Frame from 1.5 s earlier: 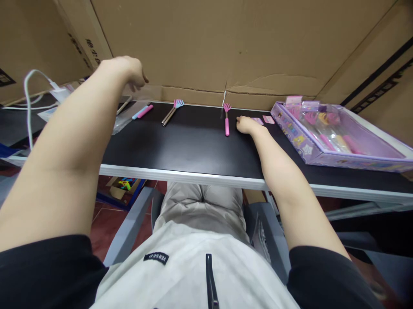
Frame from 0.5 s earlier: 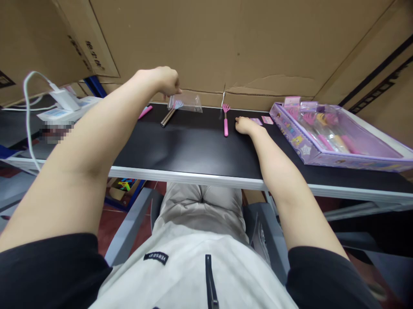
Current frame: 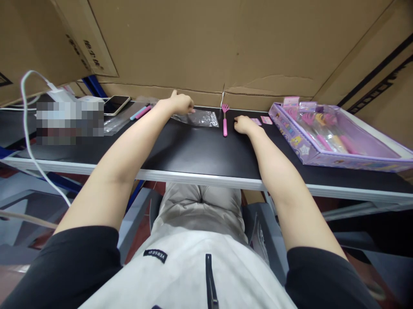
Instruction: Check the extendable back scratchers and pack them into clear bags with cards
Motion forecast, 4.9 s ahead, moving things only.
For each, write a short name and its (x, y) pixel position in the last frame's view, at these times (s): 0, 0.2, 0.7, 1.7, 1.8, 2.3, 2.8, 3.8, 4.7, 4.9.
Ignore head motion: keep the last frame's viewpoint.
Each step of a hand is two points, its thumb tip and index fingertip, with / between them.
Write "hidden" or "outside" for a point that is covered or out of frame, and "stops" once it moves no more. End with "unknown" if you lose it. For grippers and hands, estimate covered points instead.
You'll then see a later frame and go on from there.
clear plastic bag: (196, 118) (193, 114) (192, 115) (189, 110) (186, 116) (176, 118) (174, 117) stops
left hand: (194, 112)/(193, 112) (196, 112)/(196, 113) (196, 114)/(196, 114) (178, 96)/(171, 98) (180, 93)/(171, 95) (208, 127)/(209, 110) (200, 121)/(205, 111) (198, 121)/(205, 114) (203, 124)/(208, 113) (203, 124)/(207, 113)
right hand: (237, 125)/(233, 121) (227, 115)/(224, 114) (220, 118)/(217, 112) (223, 116)/(222, 110) (221, 117)/(220, 111) (213, 119)/(214, 112) (216, 121)/(215, 113) unknown

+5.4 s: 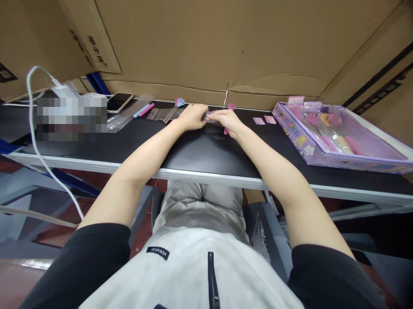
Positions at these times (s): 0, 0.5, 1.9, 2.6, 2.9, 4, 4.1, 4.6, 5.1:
clear plastic bag: (177, 114) (175, 115) (169, 110) (167, 109) (168, 110) (175, 113) (175, 112) (177, 110) (185, 108)
pink extendable back scratcher: (228, 119) (228, 119) (228, 112) (221, 117) (218, 117) (203, 118) (202, 118) (201, 117) (205, 113)
left hand: (205, 121)/(207, 117) (199, 121)/(203, 118) (187, 118)/(191, 116) (188, 118)/(191, 115) (195, 121)/(195, 119) (198, 121)/(201, 120) (199, 121)/(202, 120) (204, 122)/(206, 117) (187, 114)/(190, 107)
right hand: (204, 118)/(208, 119) (215, 113)/(219, 115) (235, 118)/(235, 118) (226, 118)/(232, 118) (224, 118)/(229, 118) (209, 121)/(213, 121) (206, 121)/(212, 120) (208, 119)/(210, 119) (211, 117)/(215, 118)

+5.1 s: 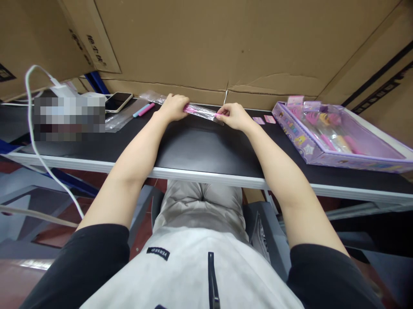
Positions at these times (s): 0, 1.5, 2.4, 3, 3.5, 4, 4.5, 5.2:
clear plastic bag: (185, 107) (186, 111) (191, 113) (191, 113) (191, 114) (192, 114) (205, 119) (205, 111)
pink extendable back scratcher: (205, 112) (200, 114) (193, 111) (193, 111) (193, 112) (193, 112) (207, 118) (207, 113)
left hand: (186, 114)/(189, 107) (184, 113)/(186, 112) (188, 114)/(191, 115) (188, 114)/(192, 115) (189, 115)/(193, 117) (190, 114)/(194, 116) (201, 117)/(206, 119) (198, 110)/(202, 93)
right hand: (211, 117)/(215, 118) (219, 123)/(227, 121) (212, 122)/(223, 119) (213, 124)/(222, 121) (214, 124)/(224, 123) (215, 119)/(223, 118) (207, 120)/(213, 121) (203, 111)/(205, 113)

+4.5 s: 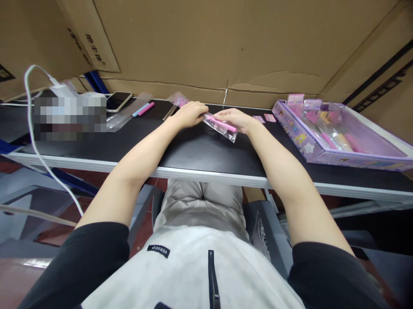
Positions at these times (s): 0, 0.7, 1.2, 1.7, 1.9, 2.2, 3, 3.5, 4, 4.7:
clear plastic bag: (205, 118) (204, 110) (207, 115) (204, 115) (205, 112) (200, 116) (196, 119) stops
pink extendable back scratcher: (206, 117) (207, 111) (207, 115) (202, 116) (201, 115) (194, 118) (191, 120) stops
left hand: (201, 116)/(205, 118) (198, 109)/(201, 92) (208, 108)/(208, 115) (206, 119)/(204, 118) (200, 118)/(201, 114) (194, 120)/(196, 119) (190, 122)/(192, 121) (185, 122)/(189, 119) stops
right hand: (207, 118)/(213, 120) (203, 110)/(205, 112) (200, 111)/(205, 112) (200, 125)/(199, 120) (202, 122)/(202, 117) (215, 114)/(217, 111) (228, 119)/(230, 111) (229, 117)/(231, 109) unknown

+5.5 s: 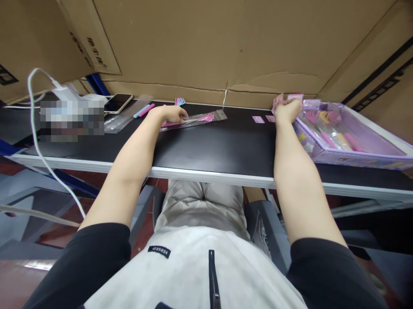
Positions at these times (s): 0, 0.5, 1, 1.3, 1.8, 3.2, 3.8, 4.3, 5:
clear plastic bag: (192, 121) (191, 120) (183, 122) stops
pink extendable back scratcher: (188, 122) (187, 121) (179, 123) stops
small pink card: (279, 102) (263, 99) (232, 109) (227, 114) (226, 113) (230, 103) (228, 109) (227, 112) (225, 114)
left hand: (183, 124)/(187, 119) (191, 119)/(197, 112) (213, 117)/(215, 117) (214, 122)/(219, 119) (216, 123)/(220, 121) (220, 119)/(219, 105) (217, 121)/(222, 108) (223, 122)/(221, 112) (226, 124)/(222, 111)
right hand: (283, 100)/(278, 104) (265, 100)/(262, 104) (233, 111)/(236, 108) (229, 116)/(228, 112) (229, 117)/(226, 112) (230, 104)/(231, 99) (227, 111)/(229, 105) (226, 114)/(229, 110) (226, 116)/(229, 110)

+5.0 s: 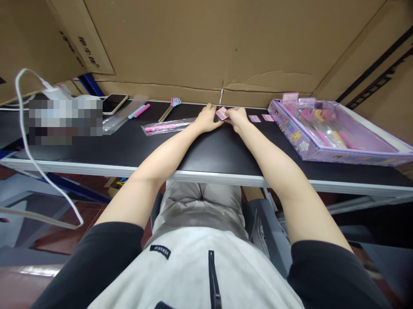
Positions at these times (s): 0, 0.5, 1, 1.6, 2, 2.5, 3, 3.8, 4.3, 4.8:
clear plastic bag: (181, 124) (182, 124) (182, 122) (182, 123) (182, 122) (183, 122) (184, 122) (194, 121) (203, 124) (203, 123)
pink extendable back scratcher: (177, 125) (177, 125) (177, 124) (177, 124) (177, 124) (177, 124) (178, 124) (189, 123) (200, 126) (203, 123)
small pink card: (222, 113) (220, 114) (219, 112) (219, 113) (218, 113) (218, 114) (218, 115) (227, 115) (227, 109) (209, 103)
left hand: (223, 124)/(219, 110) (225, 124)/(219, 112) (223, 125)/(219, 111) (221, 124)/(217, 113) (221, 124)/(218, 113) (222, 124)/(219, 114) (221, 126)/(220, 112) (217, 124)/(214, 115) (203, 125)/(197, 123) (208, 122)/(205, 122)
right hand: (223, 115)/(226, 109) (220, 117)/(222, 109) (220, 115)/(223, 111) (222, 111)/(224, 111) (220, 117)/(221, 113) (216, 113)/(221, 113) (217, 115)/(223, 113) (226, 110)/(226, 111) (233, 109)/(235, 107) (225, 115)/(224, 116)

